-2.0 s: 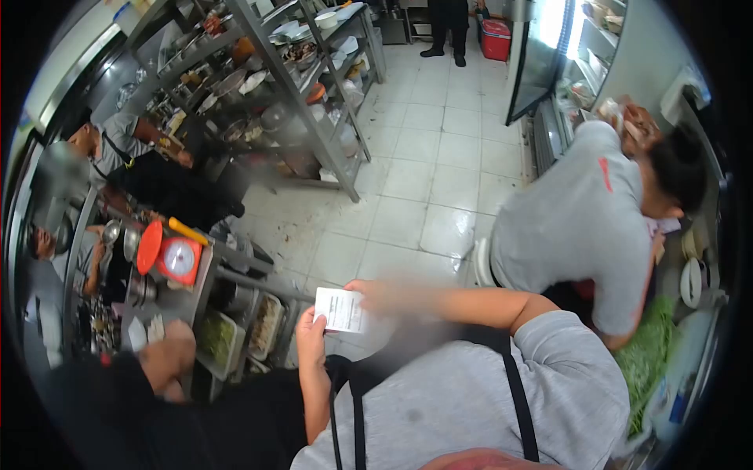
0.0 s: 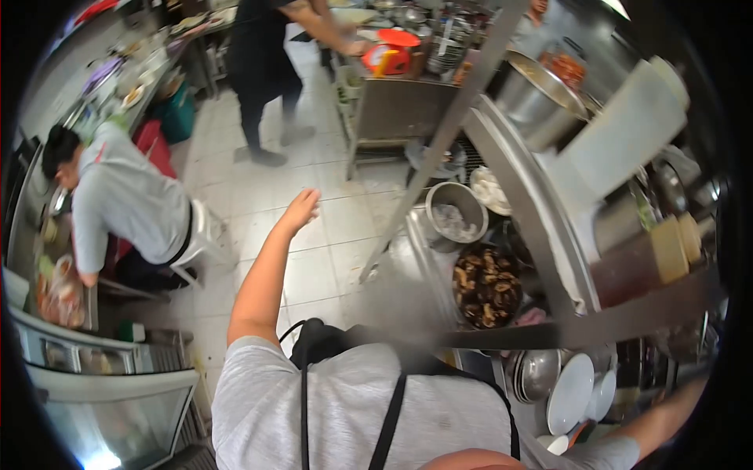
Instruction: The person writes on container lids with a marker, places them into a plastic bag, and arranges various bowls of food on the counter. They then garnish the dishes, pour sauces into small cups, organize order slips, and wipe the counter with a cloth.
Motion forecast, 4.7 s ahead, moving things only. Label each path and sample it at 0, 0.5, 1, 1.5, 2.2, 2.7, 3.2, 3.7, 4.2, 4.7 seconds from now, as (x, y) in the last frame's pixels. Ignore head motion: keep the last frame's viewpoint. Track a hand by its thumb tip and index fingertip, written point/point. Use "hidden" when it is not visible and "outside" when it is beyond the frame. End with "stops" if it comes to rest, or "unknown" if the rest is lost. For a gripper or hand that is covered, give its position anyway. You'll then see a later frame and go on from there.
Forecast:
white square dish of spring rolls: (133, 96) (133, 96) (133, 96) (133, 96) (134, 96) (142, 67) (160, 36) (178, 23) (184, 14) (186, 26)
left hand: (315, 195)/(314, 195) (212, 313)/(212, 318) (207, 169)/(207, 174) (165, 138)/(167, 143) (135, 100)/(135, 103) (144, 65)/(141, 73) (160, 34)/(157, 40) (176, 24)/(174, 27) (180, 27)/(180, 32) (188, 33)/(189, 36)

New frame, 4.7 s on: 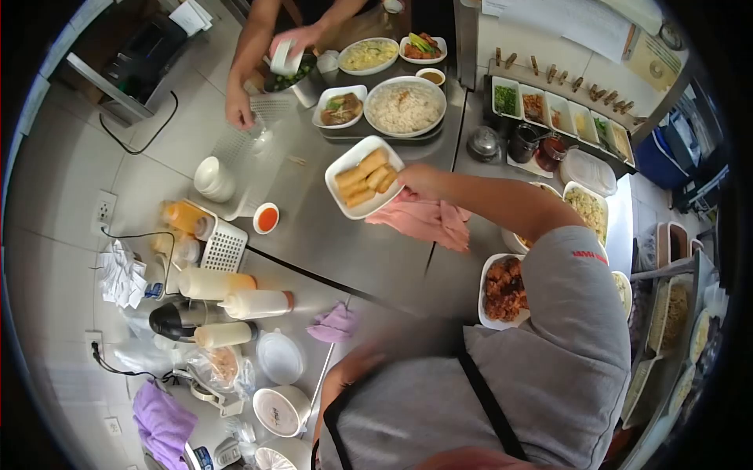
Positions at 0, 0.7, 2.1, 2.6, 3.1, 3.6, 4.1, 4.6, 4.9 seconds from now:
white square dish of spring rolls: (366, 177) (333, 206) (333, 206) (333, 206) (333, 206) (333, 206) (333, 208) (337, 206) (343, 190)
wooden clothespin: (463, 182) (463, 182) (463, 182) (422, 176) (377, 170) (331, 166) (330, 166) (338, 165) (350, 148)
pink cloth: (424, 220) (424, 220) (424, 220) (424, 220) (424, 220) (424, 220) (424, 220) (424, 220) (400, 209)
left hand: (385, 355)/(386, 329) (331, 319)/(336, 306) (325, 265)/(330, 268) (323, 267)/(329, 270) (324, 267)/(327, 268) (322, 265)/(325, 266) (336, 236)/(338, 237) (336, 235)/(337, 232) (333, 216)/(337, 218)
right hand: (395, 182)/(389, 183) (439, 74)/(438, 75) (440, 101)/(443, 101) (444, 170)/(439, 160) (399, 160)/(394, 152) (327, 160)/(335, 151) (365, 209)/(365, 199) (361, 176)/(361, 176) (387, 156)/(391, 154)

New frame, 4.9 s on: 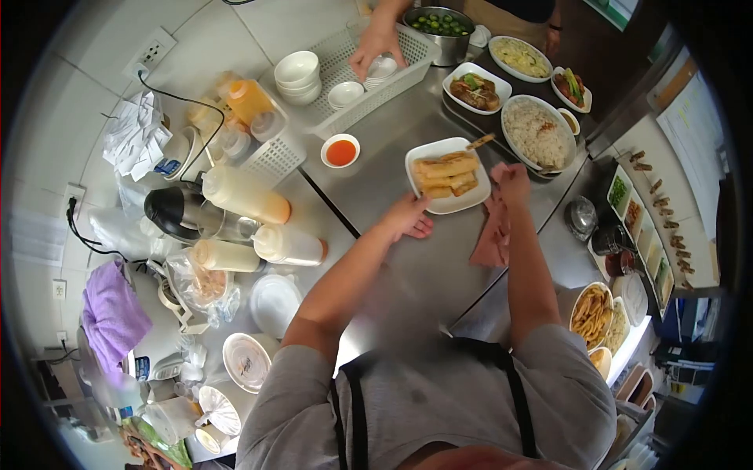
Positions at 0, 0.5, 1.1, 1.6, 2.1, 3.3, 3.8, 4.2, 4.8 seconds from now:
wooden clothespin: (480, 141) (498, 143) stops
large squeeze bottle of orange sauce: (246, 195) (246, 195) (246, 198) (332, 211) (442, 194) (493, 227) (484, 208) (454, 222) (459, 214)
small white sauce cup: hidden hidden hidden hidden hidden hidden (379, 145) (362, 185) (374, 152)
small white sauce cup: hidden hidden hidden hidden hidden hidden (385, 151) (363, 190) (359, 188)
pink cloth: (493, 231) (433, 249) stops
left hand: (428, 198)/(425, 200) (269, 51)/(247, 61) (238, 184)/(213, 156) (318, 183)/(276, 94) (315, 165)/(313, 148) (381, 71)/(377, 66) (388, 158)/(381, 156) (372, 198)/(368, 196) (407, 159)/(402, 141)
right hand: (503, 170)/(506, 169) (500, 171)/(507, 175) (484, 155)/(495, 136) (316, 226)/(279, 144) (488, 177)/(517, 132) (473, 248)/(504, 193) (475, 231)/(492, 176) (446, 240)/(449, 183) (455, 227)/(458, 171)

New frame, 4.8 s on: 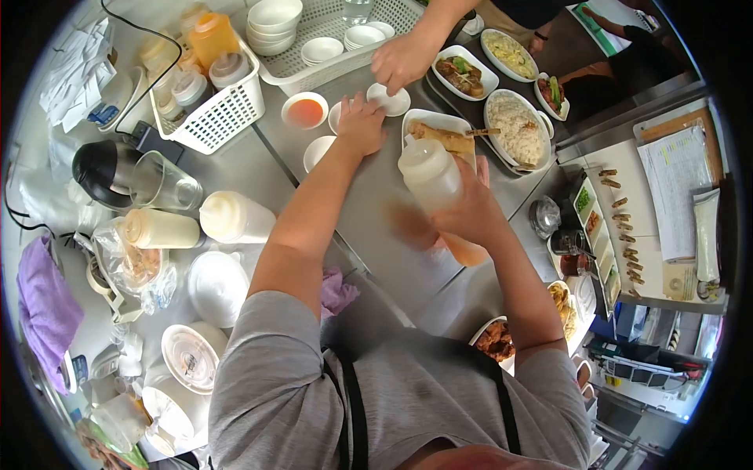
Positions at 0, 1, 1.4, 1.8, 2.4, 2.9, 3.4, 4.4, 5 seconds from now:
large squeeze bottle of orange sauce: (442, 200) (408, 194) (422, 165) (423, 137) (422, 133) (443, 134) (448, 119) (453, 119) (450, 201)
small white sauce cup: (346, 117) (331, 143) stops
small white sauce cup: (322, 155) (333, 186) (332, 192) (332, 192) (332, 192) (332, 192) (332, 192) (333, 188) (352, 188)
left hand: (383, 131)/(380, 110) (352, 208)/(313, 163) (342, 177)/(299, 142) (341, 170)/(302, 137) (342, 171)/(305, 140) (343, 169)/(306, 138) (343, 174)/(306, 140) (345, 213)/(312, 163) (362, 216)/(335, 158)
right hand: (443, 215)/(454, 155) (398, 203)/(400, 162) (404, 176)/(397, 140) (405, 140)/(395, 122) (405, 142)/(391, 120) (420, 144)/(418, 113) (427, 131)/(419, 101) (426, 125)/(421, 102) (430, 209)/(422, 173)

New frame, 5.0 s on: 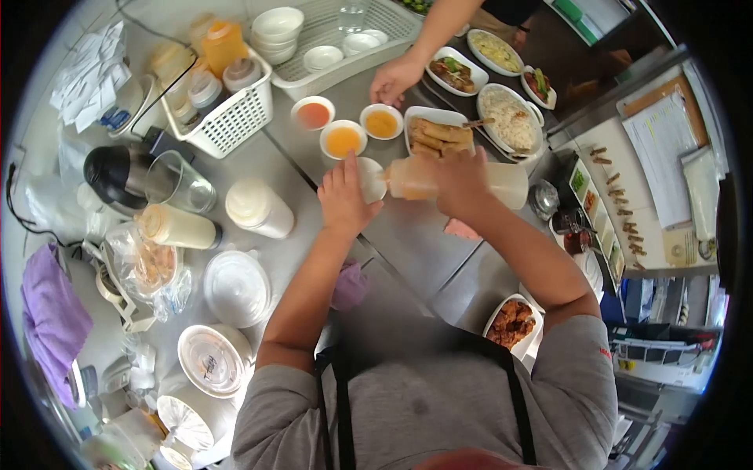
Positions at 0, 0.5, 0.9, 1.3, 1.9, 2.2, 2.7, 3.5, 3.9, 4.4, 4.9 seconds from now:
large squeeze bottle of orange sauce: (456, 182) (454, 178) (456, 173) (451, 176) (452, 181) (316, 134) (230, 160) stops
left hand: (375, 205)/(348, 151) (375, 212)/(344, 161) (377, 204)/(335, 160) (318, 196)/(267, 187) (326, 257)/(294, 231) (344, 302)/(315, 277) (344, 304)/(320, 281) (349, 300)/(324, 277) (351, 300)/(327, 277) (348, 299)/(325, 275) (344, 298)/(323, 275)
right hand: (439, 191)/(428, 159) (432, 192)/(421, 166) (437, 176)/(423, 161) (430, 173)/(415, 161) (428, 193)/(426, 158) (308, 160)/(320, 86) (260, 158)/(262, 108) (572, 181)/(570, 182) (569, 185)/(571, 181) (568, 172)/(569, 173) (493, 104)/(485, 97)

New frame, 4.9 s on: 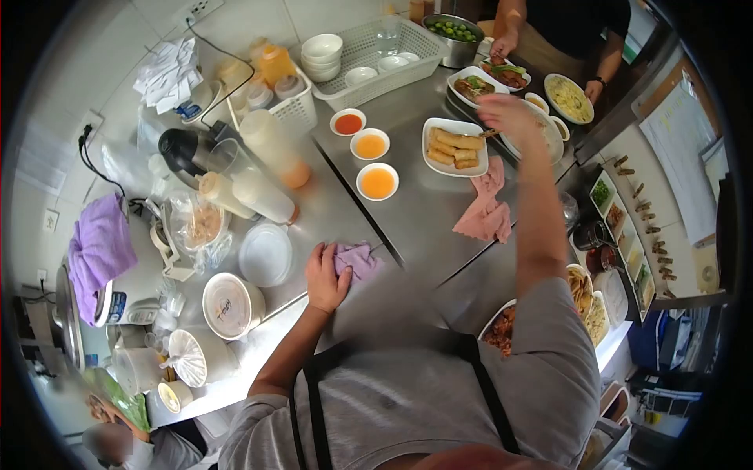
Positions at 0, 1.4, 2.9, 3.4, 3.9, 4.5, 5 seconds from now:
small white sauce cup: (376, 182) (376, 180) (372, 143) stops
paper tub with marked lid: (232, 305) (232, 305) (232, 305) (226, 309) (200, 321) (178, 320) (181, 346)
paper tub covered with plastic film: (195, 356) (195, 356) (195, 356) (195, 356) (194, 354) (194, 359) (189, 372)
left hand: (348, 270)/(332, 246) (340, 270)/(323, 246) (335, 276)/(317, 254) (179, 378)/(155, 369) (185, 394)/(164, 383) (200, 392)/(191, 389) (181, 382)/(174, 369)
right hand: (485, 106)/(480, 102) (370, 201)/(370, 155) (369, 105)/(381, 89) (246, 284)/(247, 264) (213, 299)/(213, 278) (190, 301)/(194, 279) (376, 282)/(383, 273)

